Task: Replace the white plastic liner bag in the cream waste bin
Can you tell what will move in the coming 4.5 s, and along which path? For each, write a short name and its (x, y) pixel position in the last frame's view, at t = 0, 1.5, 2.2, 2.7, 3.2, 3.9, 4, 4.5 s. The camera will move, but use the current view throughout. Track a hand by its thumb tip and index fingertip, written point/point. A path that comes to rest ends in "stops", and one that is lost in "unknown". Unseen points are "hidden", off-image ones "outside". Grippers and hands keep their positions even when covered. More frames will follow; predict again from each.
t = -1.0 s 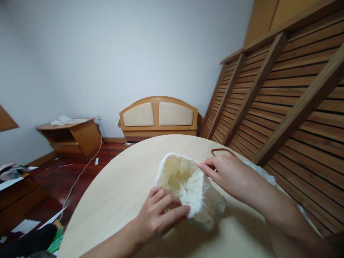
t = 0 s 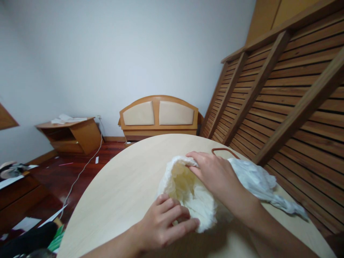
cream waste bin: (189, 197) (192, 208) (194, 208) (194, 207) (195, 204) stops
white plastic liner bag: (193, 198) (203, 217) (199, 214) (198, 212) (199, 210) (202, 208) (202, 208) (199, 213)
left hand: (190, 224)/(198, 221) (193, 228)/(201, 227) (172, 218)/(175, 175) (176, 211)/(178, 176) (178, 213)/(180, 181) (175, 207)/(182, 195) (175, 206)/(181, 196) (183, 166)/(183, 150)
right hand: (191, 165)/(187, 158) (177, 182)/(167, 172) (184, 165)/(176, 159) (188, 159)/(179, 156) (189, 158)/(180, 157) (193, 160)/(188, 159) (195, 160)/(189, 160) (192, 159)/(189, 161)

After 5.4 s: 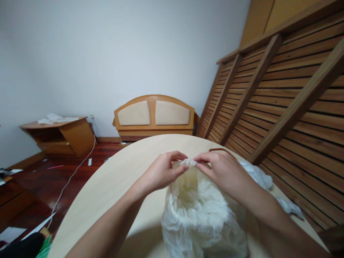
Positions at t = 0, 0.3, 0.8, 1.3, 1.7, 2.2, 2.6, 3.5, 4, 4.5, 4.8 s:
cream waste bin: (196, 208) (194, 206) (190, 205) (188, 206) (181, 196) (179, 186) (184, 180) (186, 175) (184, 171) (183, 170) (181, 167)
white plastic liner bag: (198, 215) (197, 213) (194, 215) (193, 217) (183, 210) (185, 197) (188, 186) (188, 179) (186, 176) (183, 172) (180, 167)
left hand: (187, 166)/(189, 161) (183, 165)/(187, 167) (186, 170)/(184, 162) (180, 169)/(180, 171) (176, 163)/(176, 164) (185, 164)/(187, 164) (186, 174)/(184, 175) (183, 174)/(178, 141) (179, 170)/(176, 139) (182, 190)/(168, 164) (181, 188)/(168, 165)
right hand: (196, 163)/(191, 163) (193, 164)/(188, 159) (192, 165)/(188, 166) (195, 172)/(188, 166) (181, 188)/(179, 177) (189, 192)/(189, 192) (190, 183)/(191, 182) (191, 179)/(197, 136) (183, 179)/(192, 140) (193, 174)/(205, 146) (181, 182)/(195, 159)

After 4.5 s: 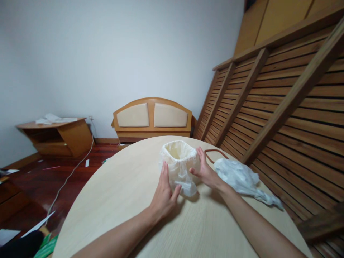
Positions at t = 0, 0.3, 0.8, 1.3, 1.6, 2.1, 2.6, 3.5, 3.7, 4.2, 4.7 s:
cream waste bin: (180, 166) (178, 165) (175, 163) stops
white plastic liner bag: (180, 168) (177, 164) (173, 163) stops
left hand: (179, 184)/(167, 162) (178, 183)/(167, 163) (171, 177)/(158, 161) (167, 177)/(155, 163) (170, 180)/(154, 163) (163, 181)/(156, 169) (167, 182)/(165, 189) (168, 175)/(153, 159) (170, 176)/(154, 158) (171, 178)/(153, 159) (173, 180)/(154, 160)
right hand: (188, 170)/(200, 146) (178, 178)/(191, 158) (178, 181)/(184, 161) (186, 173)/(186, 163) (185, 174)/(187, 163) (184, 178)/(186, 167) (181, 180)/(184, 181) (178, 184)/(182, 186) (180, 178)/(191, 161) (179, 179)/(190, 157) (178, 182)/(177, 169)

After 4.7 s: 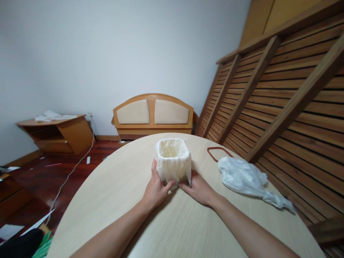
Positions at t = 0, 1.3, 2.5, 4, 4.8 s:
white plastic liner bag: (174, 163) (173, 167) (173, 167) (173, 167) (172, 173)
brown square bin rim ring: (220, 154) (214, 158) (173, 166) (169, 177) (150, 160)
left hand: (173, 180)/(154, 159) (164, 177)/(164, 159) (160, 171)/(160, 178) (152, 163)/(156, 163) (149, 162)/(144, 150)
right hand: (180, 183)/(178, 169) (206, 167)/(207, 162) (185, 196)/(174, 189) (197, 171)/(190, 167) (175, 163)/(175, 164)

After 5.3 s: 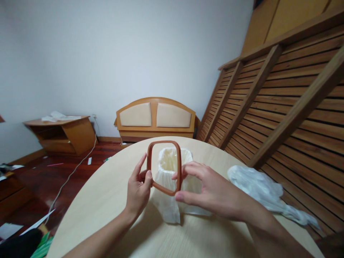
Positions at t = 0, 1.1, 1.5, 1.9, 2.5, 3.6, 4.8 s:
cream waste bin: (173, 178) (173, 178) (177, 179) (176, 180) (177, 187) stops
white plastic liner bag: (170, 185) (170, 185) (180, 186) (177, 186) (180, 199) stops
brown square bin rim ring: (164, 168) (181, 176) (163, 154) (156, 149) (173, 162) (177, 167) (177, 169)
left hand: (152, 170)/(146, 154) (164, 195)/(173, 190) (157, 177)/(164, 171) (156, 173)/(159, 166) (164, 184)/(170, 180) (161, 181)/(165, 172) (162, 185)/(166, 181)
right hand: (173, 197)/(173, 184) (194, 151)/(198, 167) (189, 156)/(188, 152) (191, 165)/(186, 158) (193, 148)/(188, 145) (188, 160)/(183, 154) (185, 158)/(180, 152)

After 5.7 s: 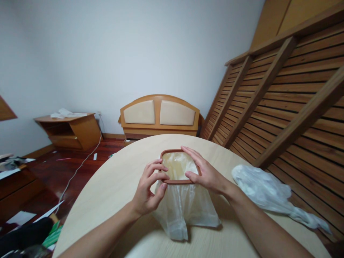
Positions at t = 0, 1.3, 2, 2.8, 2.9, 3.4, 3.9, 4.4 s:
cream waste bin: (181, 186) (180, 189) (183, 194) (183, 195) (183, 195) (183, 195) (187, 203) (201, 218)
white plastic liner bag: (184, 197) (184, 197) (186, 208) (187, 208) (186, 208) (187, 209) (189, 217) (201, 233)
brown square bin rim ring: (181, 166) (180, 168) (183, 174) (183, 175) (183, 175) (183, 176) (186, 185) (203, 201)
left hand: (165, 183)/(169, 181) (166, 185)/(170, 183) (165, 185)/(170, 165) (165, 178)/(168, 160) (165, 178)/(168, 160) (164, 177)/(167, 158) (163, 178)/(169, 160) (173, 187)/(182, 173)
right hand: (183, 173)/(180, 148) (183, 178)/(179, 151) (184, 194)/(180, 154) (184, 198)/(178, 156) (184, 199)/(178, 157) (184, 202)/(178, 156) (183, 183)/(180, 161) (181, 189)/(172, 177)

